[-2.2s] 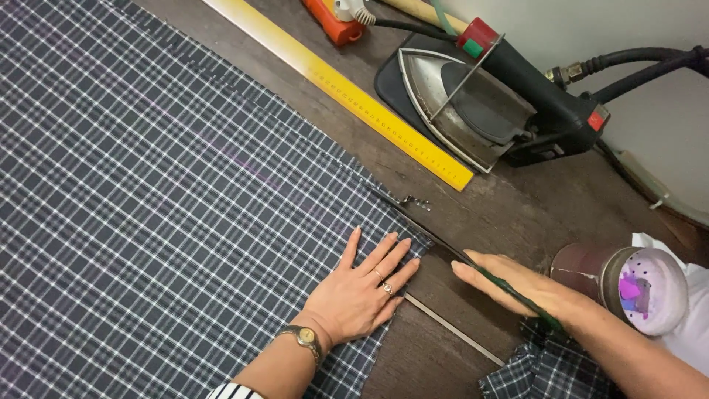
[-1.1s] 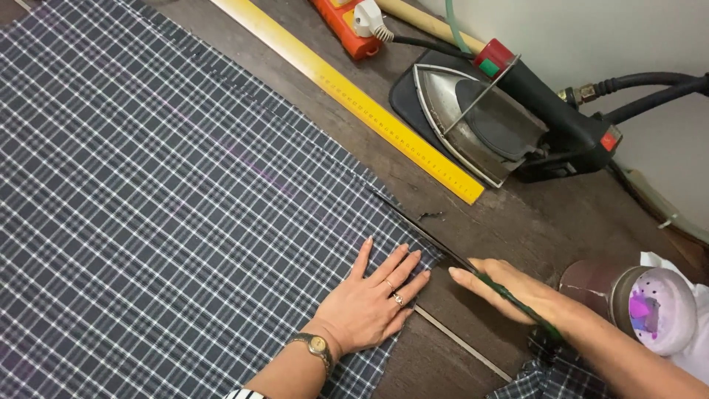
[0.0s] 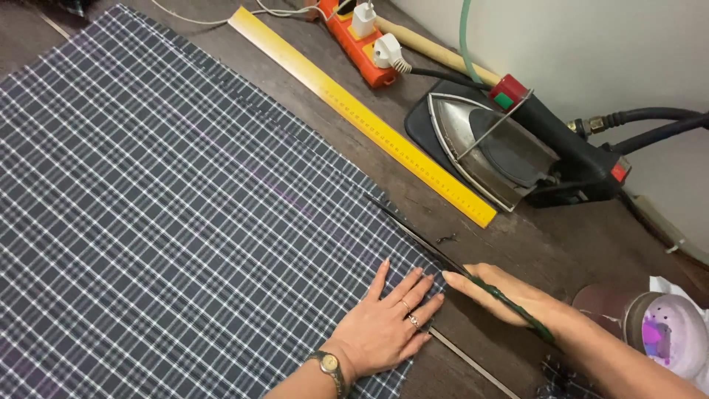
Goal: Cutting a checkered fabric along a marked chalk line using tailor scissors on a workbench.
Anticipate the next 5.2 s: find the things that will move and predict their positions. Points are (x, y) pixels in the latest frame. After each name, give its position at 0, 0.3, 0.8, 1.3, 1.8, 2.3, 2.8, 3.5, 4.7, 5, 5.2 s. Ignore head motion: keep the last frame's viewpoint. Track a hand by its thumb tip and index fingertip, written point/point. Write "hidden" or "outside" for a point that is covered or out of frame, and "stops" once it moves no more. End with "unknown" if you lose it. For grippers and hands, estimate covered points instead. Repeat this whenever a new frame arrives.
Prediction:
tailor scissors with green handles: (460, 269) (457, 264) (451, 268) (437, 252) (438, 250) (434, 246) (429, 246) (431, 247) (413, 231) (394, 217) (394, 218)
left hand: (433, 339)/(444, 298) (340, 251)/(351, 218) (311, 231)/(324, 195) stops
right hand: (443, 272)/(473, 285) (433, 266)/(440, 282) (437, 274)/(466, 285) (421, 258)/(441, 277) (422, 256)/(452, 272) (415, 251)/(430, 263) (413, 251)/(432, 274) (415, 252)/(440, 269) (394, 234)/(408, 261) (362, 214)/(379, 228) (362, 212)/(384, 232)

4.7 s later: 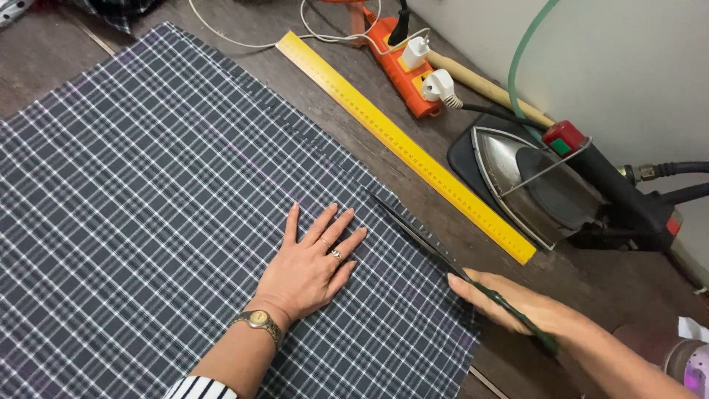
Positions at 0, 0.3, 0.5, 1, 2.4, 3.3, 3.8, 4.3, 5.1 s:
tailor scissors with green handles: (461, 274) (442, 258) (439, 257) (443, 257) (416, 242) (404, 231) (407, 236) (393, 220) (383, 211)
left hand: (355, 266)/(368, 228) (353, 265)/(366, 229) (353, 265)/(366, 230) (352, 261)/(365, 227) (305, 195)/(318, 156) (305, 198)/(316, 157) (305, 197)/(315, 156) (305, 195)/(309, 152) (305, 196)/(304, 154)
right hand: (442, 276)/(454, 303) (413, 257)/(421, 264) (411, 253)/(424, 267) (417, 254)/(434, 290) (399, 246)/(402, 263) (395, 238)/(404, 260) (397, 246)/(408, 265) (379, 222)/(392, 248) (365, 211)/(382, 232)

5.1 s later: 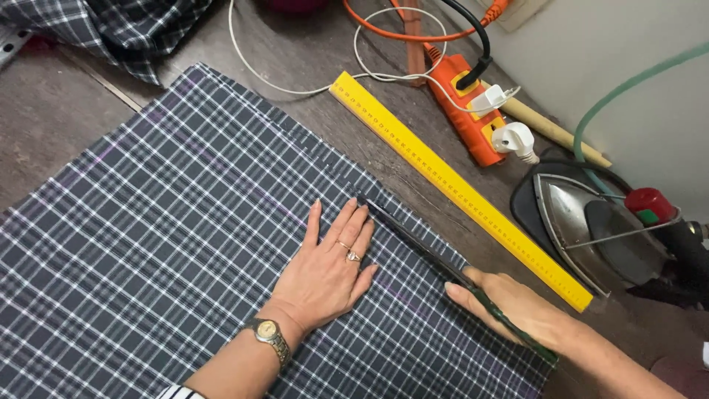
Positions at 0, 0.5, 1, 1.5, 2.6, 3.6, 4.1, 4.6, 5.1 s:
tailor scissors with green handles: (459, 278) (455, 275) (467, 282) (438, 264) (417, 245) (399, 236) (386, 228) (377, 219) (361, 201)
left hand: (381, 272)/(373, 221) (381, 270)/(371, 221) (340, 241)/(337, 197) (309, 220)/(319, 176) (311, 220)/(312, 170) (311, 219)/(297, 167) (309, 218)/(296, 168) (303, 211)/(291, 164) (253, 151)/(224, 95)
right hand: (444, 284)/(453, 296) (456, 269)/(453, 293) (450, 293)/(475, 315) (420, 268)/(427, 286) (408, 248)/(421, 260) (376, 240)/(399, 264) (365, 231)/(381, 253) (350, 227)/(366, 235) (336, 206)/(365, 207)

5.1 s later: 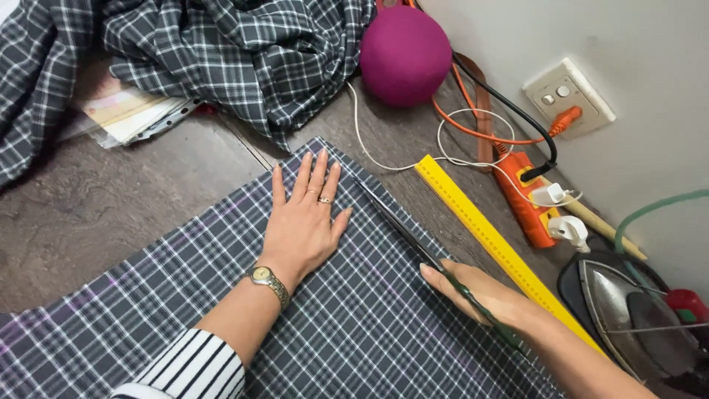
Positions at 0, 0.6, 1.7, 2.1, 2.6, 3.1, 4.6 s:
tailor scissors with green handles: (438, 266) (435, 268) (423, 255) (406, 238) (412, 240) (399, 226) outside
left hand: (353, 212)/(339, 164) (352, 211)/(336, 162) (352, 213)/(324, 162) (353, 212)/(323, 161) (355, 212)/(324, 161) (356, 212)/(325, 163) outside
right hand: (421, 269)/(434, 269) (422, 271)/(430, 281) (403, 254)/(417, 285) (382, 237)/(393, 248) (389, 239)/(400, 267) (379, 222)/(400, 250) outside

